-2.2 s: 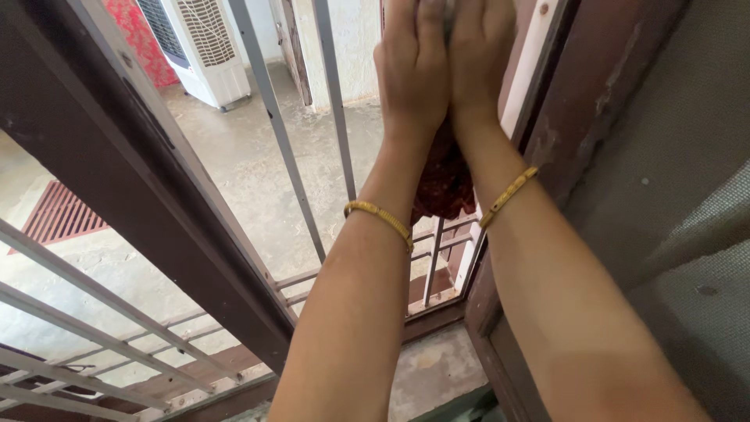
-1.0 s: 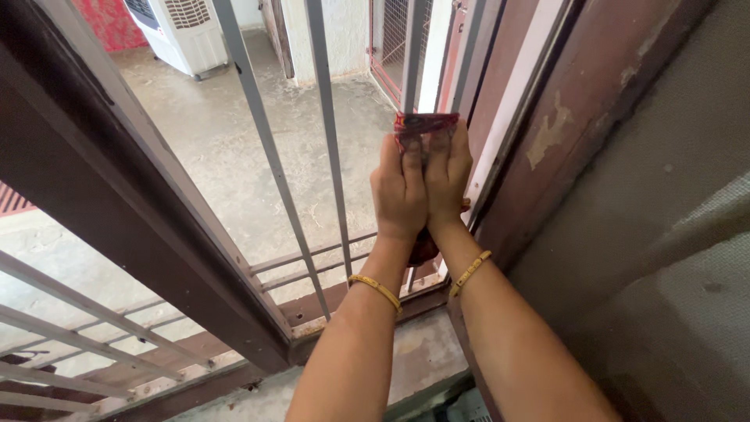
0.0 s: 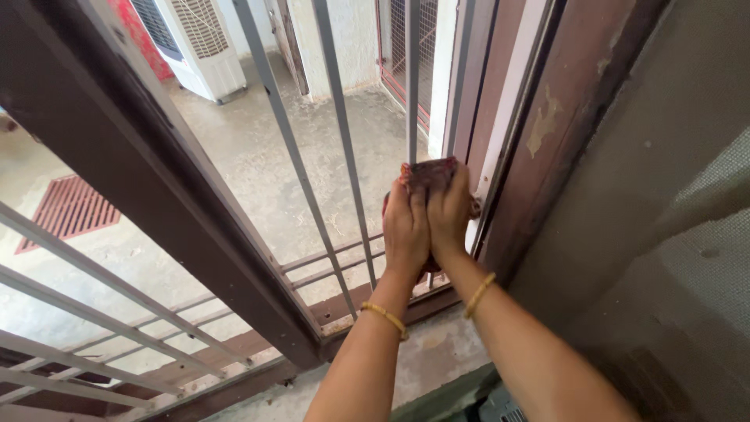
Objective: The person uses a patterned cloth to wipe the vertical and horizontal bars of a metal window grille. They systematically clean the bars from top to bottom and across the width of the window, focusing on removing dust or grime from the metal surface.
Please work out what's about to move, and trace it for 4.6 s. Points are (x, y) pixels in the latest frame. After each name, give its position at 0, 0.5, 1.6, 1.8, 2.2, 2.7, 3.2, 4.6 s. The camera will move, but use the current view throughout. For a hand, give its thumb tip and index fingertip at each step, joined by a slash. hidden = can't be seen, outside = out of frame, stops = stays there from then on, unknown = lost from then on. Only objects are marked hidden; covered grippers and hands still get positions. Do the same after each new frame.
red patterned cloth: (429, 178) (330, 64) (323, 138) (325, 157) (326, 176) (329, 187) (335, 208) (314, 104)
left hand: (417, 187)/(416, 180) (312, 53)/(281, 24) (299, 138)/(310, 128) (306, 156)/(318, 148) (309, 174)/(318, 165) (313, 188)/(319, 183) (321, 208)/(324, 205) (285, 92)/(302, 97)
right hand: (444, 171)/(442, 168) (357, 36)/outside (336, 110)/(330, 121) (342, 130)/(337, 139) (342, 149)/(336, 157) (342, 164)/(337, 171) (348, 190)/(346, 191) (321, 38)/(320, 57)

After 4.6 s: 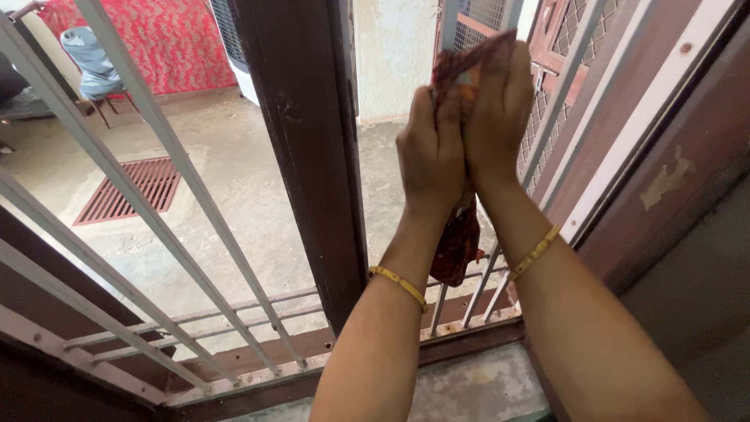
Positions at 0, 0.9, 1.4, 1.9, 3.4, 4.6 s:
red patterned cloth: (464, 111) (437, 207) (442, 240) (469, 194) (432, 240) (514, 184)
left hand: (447, 96)/(449, 104) (423, 206)/(423, 203) (428, 206)/(425, 198) (455, 7)/(453, 23) (419, 231)/(417, 219) outside/(507, 16)
right hand: (498, 50)/(475, 68) (458, 180)/(448, 187) (462, 180)/(458, 179) (500, 1)/(486, 15) (447, 209)/(442, 210) (567, 7)/(565, 22)

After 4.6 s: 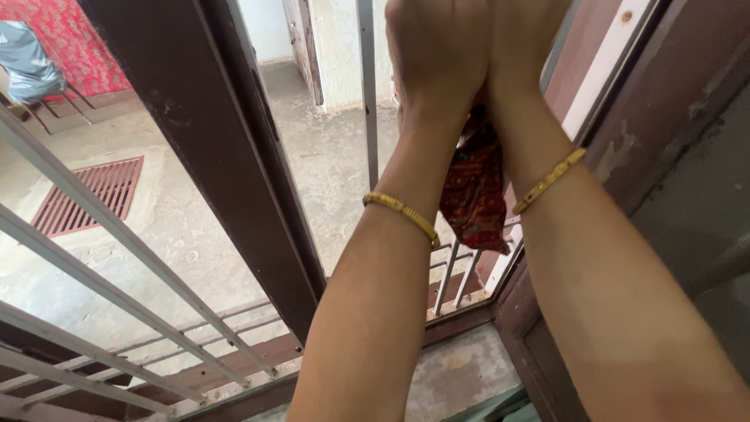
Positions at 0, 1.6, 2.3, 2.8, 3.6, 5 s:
red patterned cloth: (476, 170) (451, 221) (533, 162) (516, 144) (518, 88) (492, 189)
left hand: outside (428, 191)/(429, 193) outside outside (507, 59)/(509, 76) (480, 187)/(485, 185)
right hand: outside (474, 165)/(472, 170) unknown

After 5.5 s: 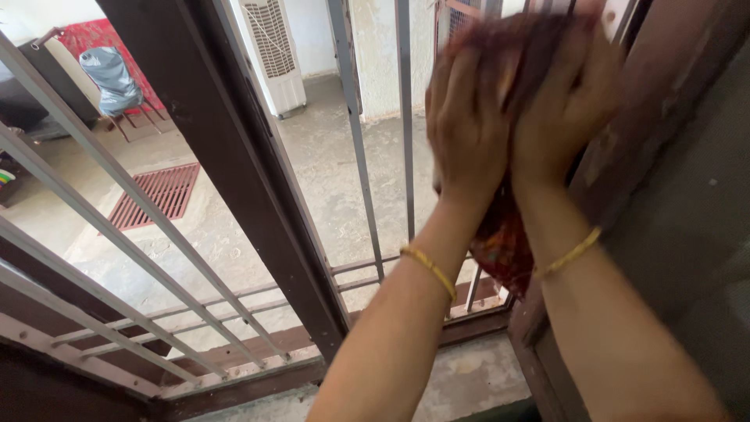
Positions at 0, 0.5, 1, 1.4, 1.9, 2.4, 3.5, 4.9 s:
red patterned cloth: (513, 100) (508, 128) (504, 152) (515, 78) (500, 135) (489, 178) (454, 151) (436, 217)

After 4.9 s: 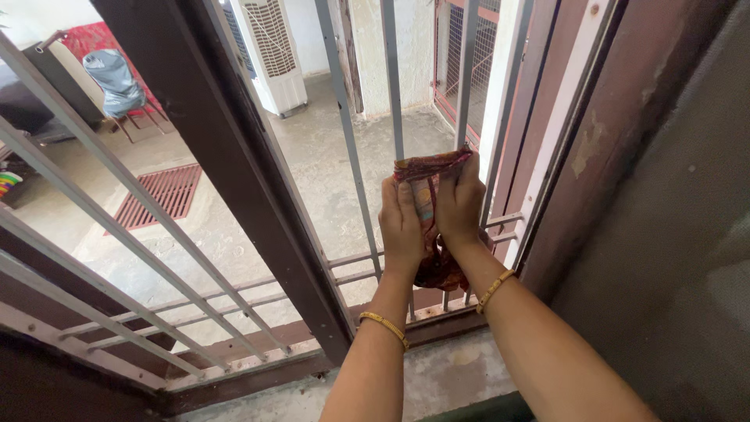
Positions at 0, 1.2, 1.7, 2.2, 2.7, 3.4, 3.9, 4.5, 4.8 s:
red patterned cloth: (429, 205) (380, 155) (365, 122) (373, 170) (380, 208) (382, 228) (382, 144) (371, 146) (378, 181)
left hand: (404, 182)/(412, 180) (317, 26)/(337, 13) (336, 105)/(355, 91) (351, 159)/(368, 154) (359, 194)/(374, 187) (366, 217)/(367, 211) outside/(333, 4) (347, 131)/(360, 126) (357, 171)/(370, 171)

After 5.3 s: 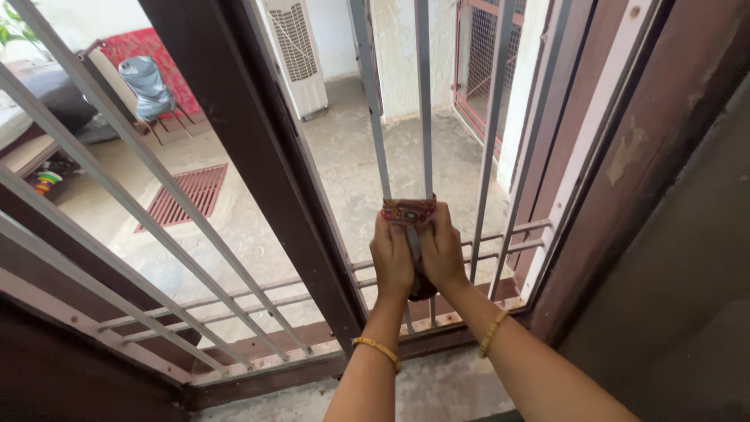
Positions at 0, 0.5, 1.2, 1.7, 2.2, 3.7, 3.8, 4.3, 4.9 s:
red patterned cloth: (411, 234) (396, 113) (401, 144) (407, 190) (414, 264) (433, 254) (433, 254) (429, 249) (394, 261)
left hand: (395, 214)/(403, 208) (367, 35)/(371, 34) (380, 119)/(388, 112) (390, 175)/(400, 179) (405, 267)/(391, 244) (423, 276)/(417, 253) (426, 277)/(419, 254) (423, 265)/(418, 249) (399, 274)/(384, 245)
right hand: (422, 214)/(422, 206) (411, 39)/(413, 31) (417, 121)/(417, 117) (419, 176)/(419, 172) (430, 259)/(438, 233) (455, 253)/(454, 234) (454, 247)/(455, 235) (436, 249)/(449, 231) (412, 273)/(418, 248)

